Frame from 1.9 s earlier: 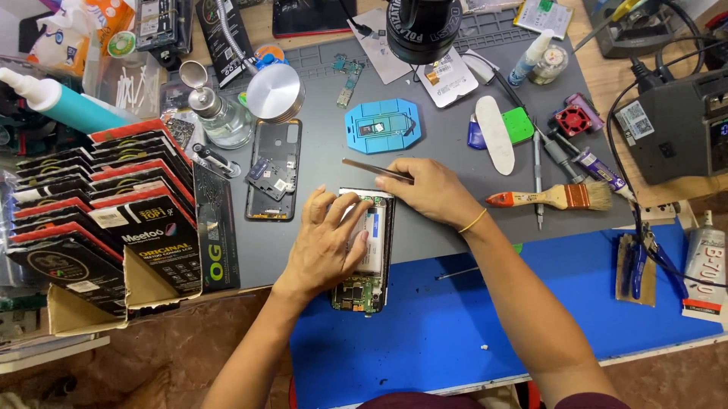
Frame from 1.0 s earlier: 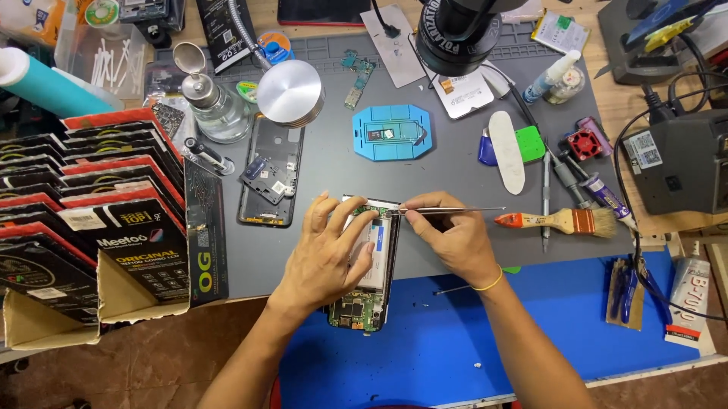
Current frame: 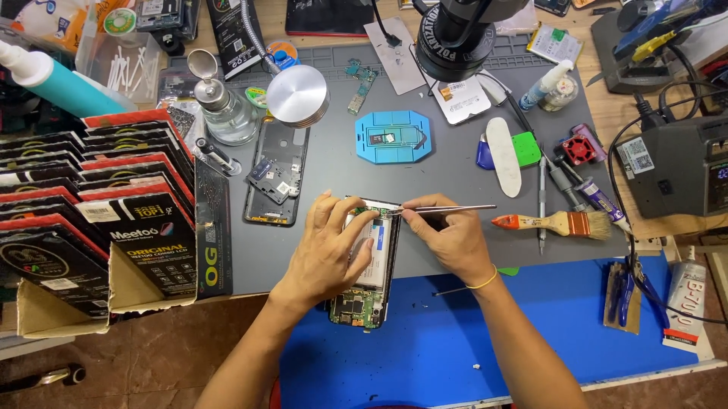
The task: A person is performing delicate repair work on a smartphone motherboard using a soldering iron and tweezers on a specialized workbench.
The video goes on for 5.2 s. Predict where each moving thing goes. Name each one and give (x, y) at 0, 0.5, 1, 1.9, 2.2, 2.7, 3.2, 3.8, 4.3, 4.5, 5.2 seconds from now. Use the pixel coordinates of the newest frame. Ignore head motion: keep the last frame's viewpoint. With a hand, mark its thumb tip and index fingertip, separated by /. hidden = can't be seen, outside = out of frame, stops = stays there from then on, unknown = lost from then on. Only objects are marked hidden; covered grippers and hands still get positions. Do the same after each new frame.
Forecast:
right hand: (406, 211)/(406, 206) (407, 205)/(407, 204) (406, 205)/(405, 204) (405, 206)/(404, 201) (406, 207)/(406, 203) (405, 206)/(404, 203) (403, 205)/(403, 203) (404, 202)/(403, 199) (405, 195)/(403, 192) (422, 196)/(415, 189) (408, 210)/(406, 204)

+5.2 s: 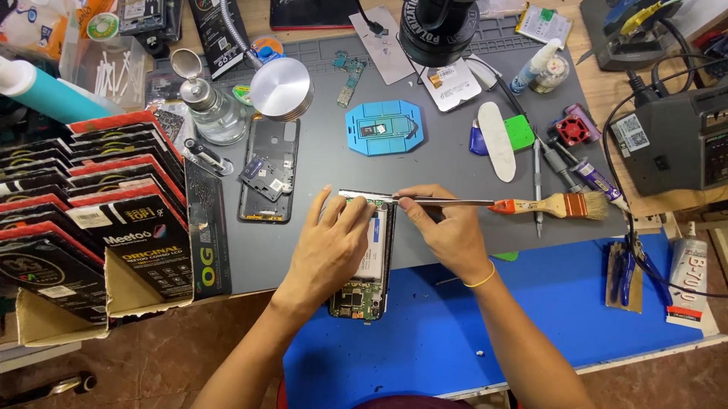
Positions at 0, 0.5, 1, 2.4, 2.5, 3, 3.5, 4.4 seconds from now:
metal tweezers: (444, 201) (439, 205) (438, 213) (380, 209) (370, 215) (358, 249) (303, 206) (254, 220)
left hand: (361, 228)/(373, 209) (362, 230)/(374, 208) (362, 230)/(373, 208) (386, 240)/(391, 218) (379, 236)/(387, 224) (354, 251)/(368, 254) (321, 221)/(307, 201) (275, 221)/(257, 211)
right hand: (402, 199)/(400, 194) (400, 202)/(397, 198) (399, 208)/(394, 204) (389, 244)/(384, 233) (382, 251)/(379, 238) (400, 254)/(399, 256) (420, 230)/(414, 219) (271, 93)/(262, 41)

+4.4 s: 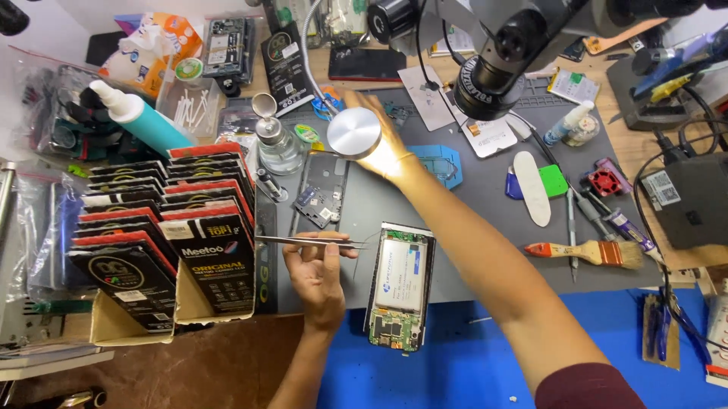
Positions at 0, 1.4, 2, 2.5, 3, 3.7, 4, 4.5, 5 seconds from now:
metal tweezers: (312, 242) (317, 245) (315, 242) (311, 240) (312, 239) (320, 254) (356, 231) (359, 225) (393, 274)
blue solder wire spool: (328, 105) (374, 203) (380, 184) (384, 179) (373, 187) (386, 201) stops
left hand: (331, 244)/(315, 234) (340, 252)/(328, 244) (337, 249)/(322, 237) (328, 252)/(316, 234) (328, 252)/(318, 233) (336, 252)/(339, 246) (374, 211)/(381, 186) (375, 215)/(381, 212) (401, 253)/(405, 248)
right hand: (332, 131)/(331, 89) (421, 158)/(394, 160) (377, 201)/(372, 161) (384, 182)/(388, 170) (359, 200)/(380, 170) (413, 192)/(405, 166) (386, 202)/(378, 182) (416, 213)/(409, 208) (428, 245)/(426, 236)

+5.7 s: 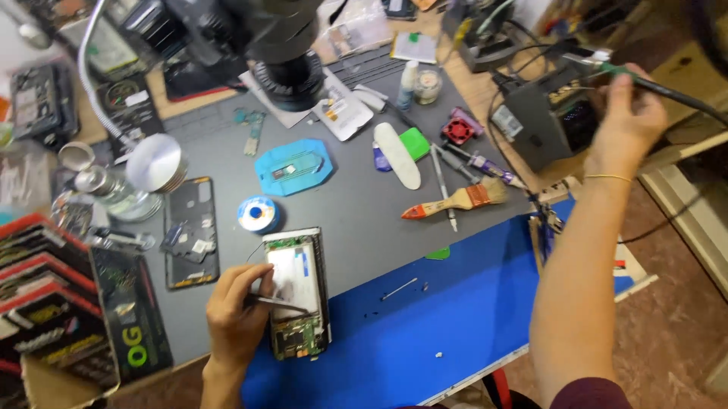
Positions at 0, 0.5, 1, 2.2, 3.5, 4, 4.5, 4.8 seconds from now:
metal tweezers: (276, 303) (282, 299) (287, 295) (292, 285) (294, 281) (277, 285) (281, 286) (285, 286)
green and black soldering iron: (643, 82) (513, 163) (337, 274) (324, 279) stops
left hand: (270, 277)/(267, 268) (269, 267)/(269, 265) (270, 264)/(274, 258) (276, 256)/(277, 253) (279, 255)/(281, 253) (266, 253)/(265, 249) (270, 256)/(271, 249) (273, 257)/(275, 251)
right hand: (623, 75)/(629, 66) (595, 189)/(578, 185) (339, 265)/(343, 256) (329, 268)/(330, 260) stops

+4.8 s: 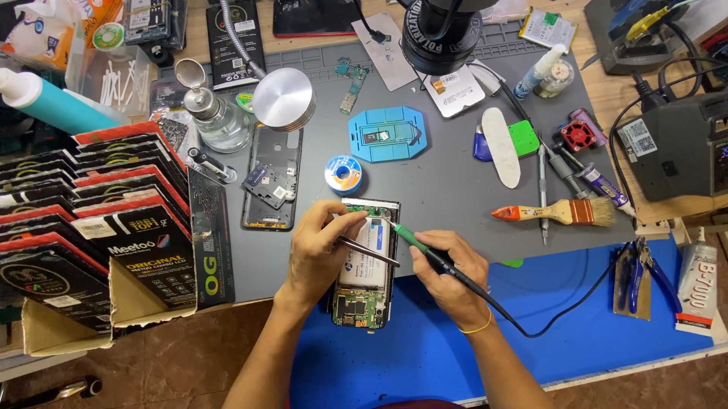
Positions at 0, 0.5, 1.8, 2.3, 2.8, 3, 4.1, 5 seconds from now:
metal tweezers: (366, 251) (372, 248) (314, 242) (301, 207) (319, 207) (327, 201) (318, 203) (326, 206)
green and black soldering iron: (438, 259) (438, 258) (468, 252) (467, 251) (463, 249) (463, 249) (441, 243) (413, 227)
left hand: (359, 219)/(364, 213) (362, 220)/(367, 216) (332, 249)/(304, 226) (325, 214)/(331, 207) (355, 216)/(352, 201) (357, 212)/(355, 199) (344, 211)/(347, 203) (352, 214)/(355, 201)
right hand: (414, 245)/(418, 238) (415, 245)/(418, 239) (448, 240)/(454, 233) (446, 235)/(452, 232) (442, 233)/(448, 230) (442, 234)/(448, 231) (428, 246)/(419, 217) (397, 229)/(390, 202)

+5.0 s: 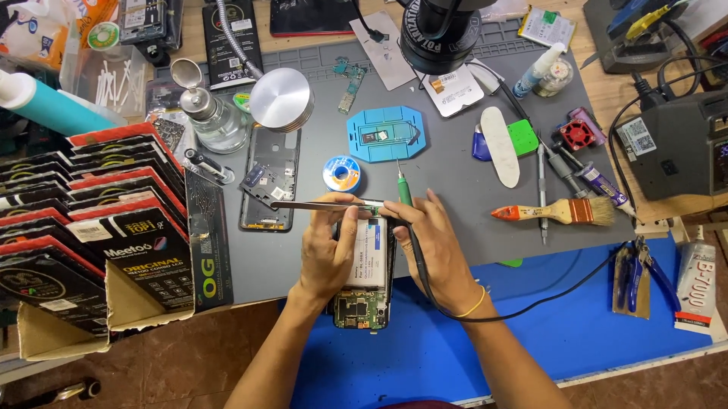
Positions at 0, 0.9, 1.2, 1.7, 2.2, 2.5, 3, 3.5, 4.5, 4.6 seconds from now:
metal tweezers: (324, 207) (331, 185) (332, 183) (334, 181) (333, 180) (331, 178) (329, 177) (320, 183) stops
green and black soldering iron: (412, 227) (430, 226) stops
left hand: (351, 214)/(354, 201) (360, 202)/(360, 193) (362, 201)/(361, 193) (362, 202)/(362, 194) (362, 200)/(361, 192) (361, 200)/(360, 192) (357, 197)/(358, 188) stops
right hand: (396, 230)/(388, 202) (417, 222)/(411, 190) stops

